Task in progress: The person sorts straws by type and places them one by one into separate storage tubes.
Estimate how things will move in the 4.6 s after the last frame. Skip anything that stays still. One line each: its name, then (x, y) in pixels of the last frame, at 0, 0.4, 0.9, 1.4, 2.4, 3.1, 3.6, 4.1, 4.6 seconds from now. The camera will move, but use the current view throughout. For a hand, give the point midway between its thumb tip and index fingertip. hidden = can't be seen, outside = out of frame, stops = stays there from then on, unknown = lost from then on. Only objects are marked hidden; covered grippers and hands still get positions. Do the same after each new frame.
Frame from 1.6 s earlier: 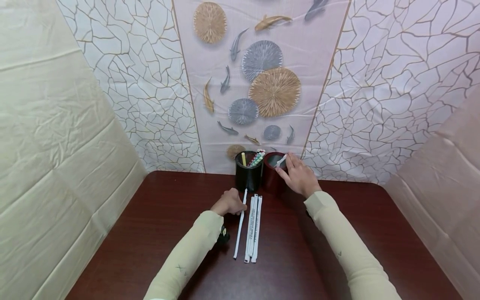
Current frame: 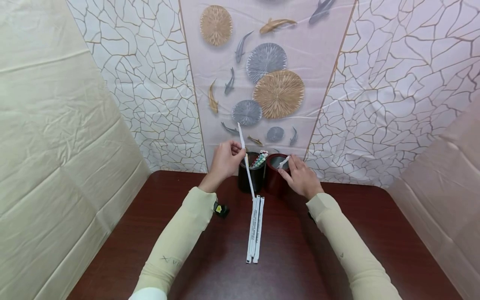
white paper-wrapped straw: (246, 160) (254, 138) (269, 124) (277, 135) hidden hidden hidden hidden hidden
left hand: (248, 151) (256, 130) (272, 119) (279, 128) (258, 166) (254, 196) (256, 210) stops

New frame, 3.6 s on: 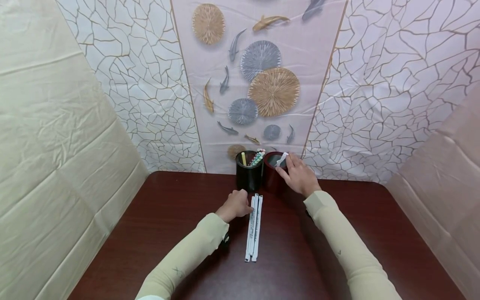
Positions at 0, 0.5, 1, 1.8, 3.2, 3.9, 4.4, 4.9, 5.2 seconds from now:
white paper-wrapped straw: (250, 228) (250, 228) (252, 224) (249, 224) (245, 210) (247, 186) (252, 160) (259, 134) (265, 122)
left hand: (254, 208) (255, 208) (257, 210) (257, 209) (252, 197) (255, 172) (259, 148) (264, 124) (269, 113)

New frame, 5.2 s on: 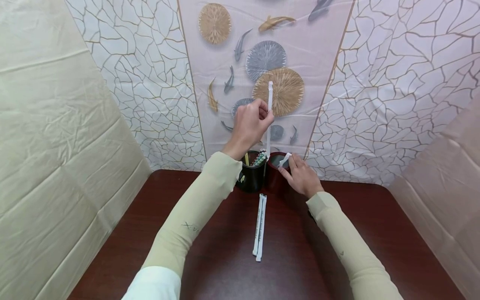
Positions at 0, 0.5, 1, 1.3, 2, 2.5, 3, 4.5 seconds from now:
white paper-wrapped straw: (269, 122) (274, 127) (276, 138) (276, 145) (274, 161) stops
left hand: (274, 113) (278, 119) (280, 131) (278, 136) (263, 147) (257, 171) (259, 192) (263, 210)

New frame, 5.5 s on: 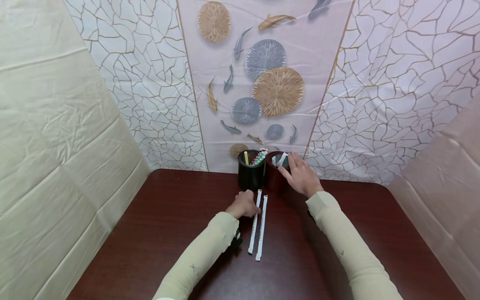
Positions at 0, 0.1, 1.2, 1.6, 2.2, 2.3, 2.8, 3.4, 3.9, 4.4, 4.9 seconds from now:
white paper-wrapped straw: (255, 222) (254, 220) (242, 206) (242, 194) (248, 157) (250, 150) (262, 117) (274, 121) (275, 147) hidden hidden
left hand: (260, 208) (259, 208) (249, 196) (248, 184) (252, 148) (254, 141) (265, 112) (277, 115) (278, 138) (266, 147) (257, 168)

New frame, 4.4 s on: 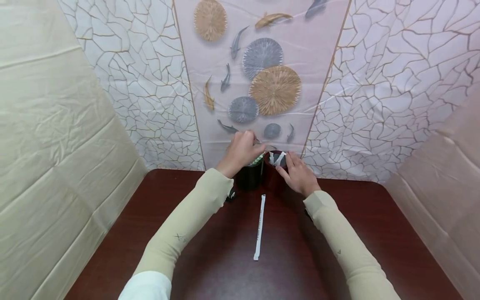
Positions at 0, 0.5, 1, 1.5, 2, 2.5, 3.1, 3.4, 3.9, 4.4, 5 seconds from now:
white paper-wrapped straw: (260, 227) (260, 227) (260, 227) (260, 227) (260, 227) (260, 227) (258, 227) (257, 226) (255, 222) (254, 212) (257, 181)
left hand: (263, 146) (254, 167) (257, 188) (262, 205) (265, 212) (265, 213) (263, 213) (263, 213) (260, 209) (259, 201) (263, 170)

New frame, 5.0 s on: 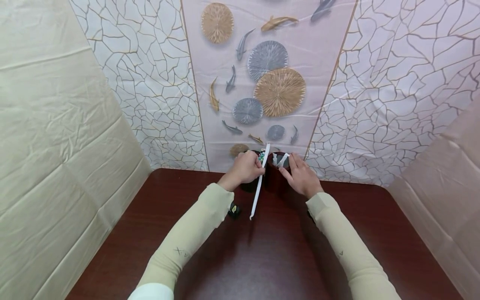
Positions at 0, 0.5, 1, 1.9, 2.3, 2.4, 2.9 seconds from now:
white paper-wrapped straw: (260, 182) (264, 143) (269, 114) (277, 132) (276, 157) stops
left hand: (266, 171) (268, 135) (273, 112) (281, 126) (283, 137) (281, 135) unknown

